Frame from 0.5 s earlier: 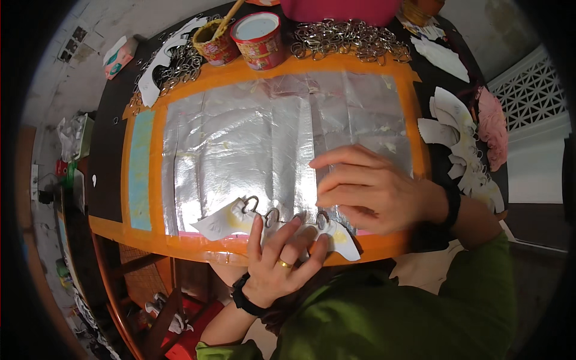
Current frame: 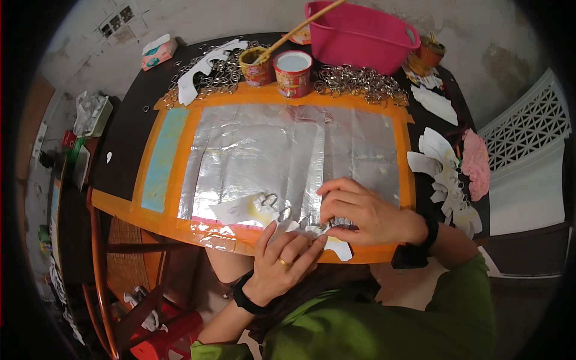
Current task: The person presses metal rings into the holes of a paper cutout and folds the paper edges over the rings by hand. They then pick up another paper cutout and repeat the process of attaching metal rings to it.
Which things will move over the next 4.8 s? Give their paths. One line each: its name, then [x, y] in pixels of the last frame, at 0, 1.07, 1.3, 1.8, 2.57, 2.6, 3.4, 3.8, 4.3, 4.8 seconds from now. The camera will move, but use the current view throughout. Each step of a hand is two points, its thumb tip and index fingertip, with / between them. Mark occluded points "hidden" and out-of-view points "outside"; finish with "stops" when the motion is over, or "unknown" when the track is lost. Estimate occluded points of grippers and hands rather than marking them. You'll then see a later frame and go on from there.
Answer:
white paper cutout with metal rings: [281, 223] [308, 212] [305, 211] [289, 211] [301, 213] [301, 213] [318, 205] [326, 204] [325, 210] [326, 230]
left hand: [314, 253]/[320, 245] [331, 251]/[310, 220] [323, 242]/[318, 211] [319, 233]/[300, 205] [324, 247]/[317, 218] [322, 246]/[316, 219] [340, 245]/[320, 222] [339, 240]/[317, 215] [332, 252]/[327, 222] [335, 235]/[334, 222]
right hand: [331, 233]/[326, 221] [342, 252]/[340, 240] [339, 245]/[334, 234] [338, 249]/[333, 235] [339, 253]/[348, 238] [339, 252]/[348, 238] [336, 238]/[338, 228] [337, 231]/[341, 224] [336, 235]/[338, 230] [342, 238]/[335, 217]

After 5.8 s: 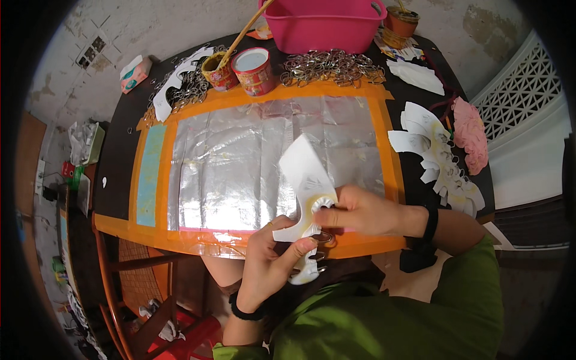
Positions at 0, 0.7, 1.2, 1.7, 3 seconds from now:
white paper cutout with metal rings: [307, 216] [315, 213] [302, 217] [307, 223] [291, 234]
left hand: [315, 244]/[308, 234] [308, 242]/[304, 234] [317, 240]/[312, 252] [320, 267]/[309, 232] [236, 191]/[273, 193]
right hand: [311, 219]/[311, 229] [312, 224]/[307, 213] [311, 207]/[306, 200] [314, 206]/[326, 217] [300, 246]/[292, 226]

